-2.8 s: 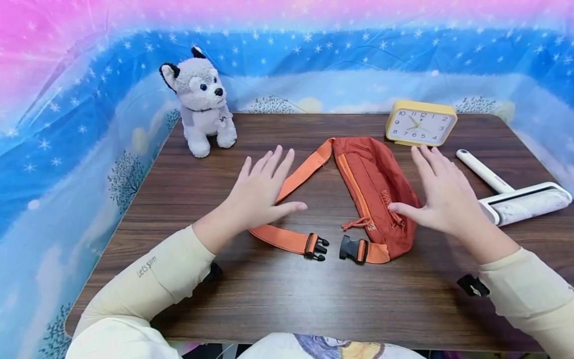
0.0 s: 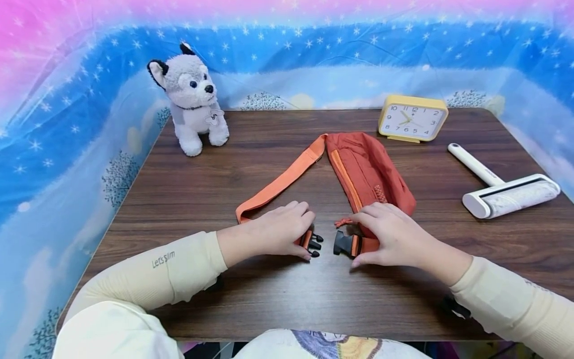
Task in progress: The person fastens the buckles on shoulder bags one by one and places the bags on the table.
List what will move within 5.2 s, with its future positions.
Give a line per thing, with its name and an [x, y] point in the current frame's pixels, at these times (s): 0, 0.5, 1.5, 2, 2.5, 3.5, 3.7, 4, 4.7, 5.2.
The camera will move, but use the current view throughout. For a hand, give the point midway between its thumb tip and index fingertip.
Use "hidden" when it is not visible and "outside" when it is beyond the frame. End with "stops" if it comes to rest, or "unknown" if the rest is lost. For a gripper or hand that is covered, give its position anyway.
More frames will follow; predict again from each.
left hand: [303, 241] [302, 242] [300, 244] [301, 242] [300, 232] [304, 222] [306, 221] [308, 220] [312, 220] [313, 222]
right hand: [342, 238] [342, 247] [344, 247] [346, 241] [349, 233] [352, 225] [352, 225] [351, 225] [347, 225] [344, 226]

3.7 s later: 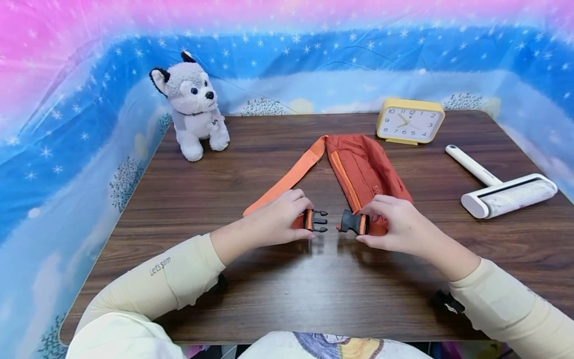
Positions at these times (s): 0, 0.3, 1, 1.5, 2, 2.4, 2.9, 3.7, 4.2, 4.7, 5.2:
right hand: [352, 226] [351, 226] [347, 226] [344, 227] [344, 226] [342, 226] [340, 228] [338, 227] [337, 225] stops

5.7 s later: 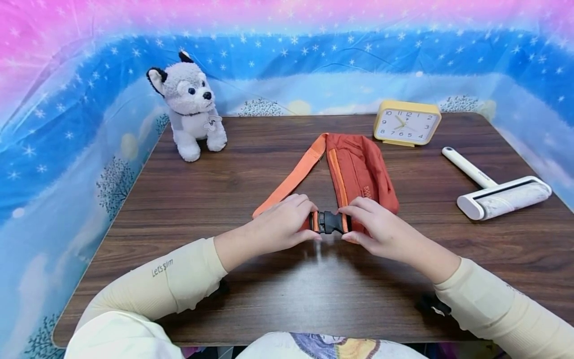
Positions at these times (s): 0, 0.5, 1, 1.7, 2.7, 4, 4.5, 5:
left hand: [311, 224] [312, 223] [311, 224] [313, 225] [314, 224] [314, 224] [308, 232] [308, 240]
right hand: [333, 223] [332, 222] [332, 223] [332, 223] [331, 223] [329, 225] [325, 233] [326, 240]

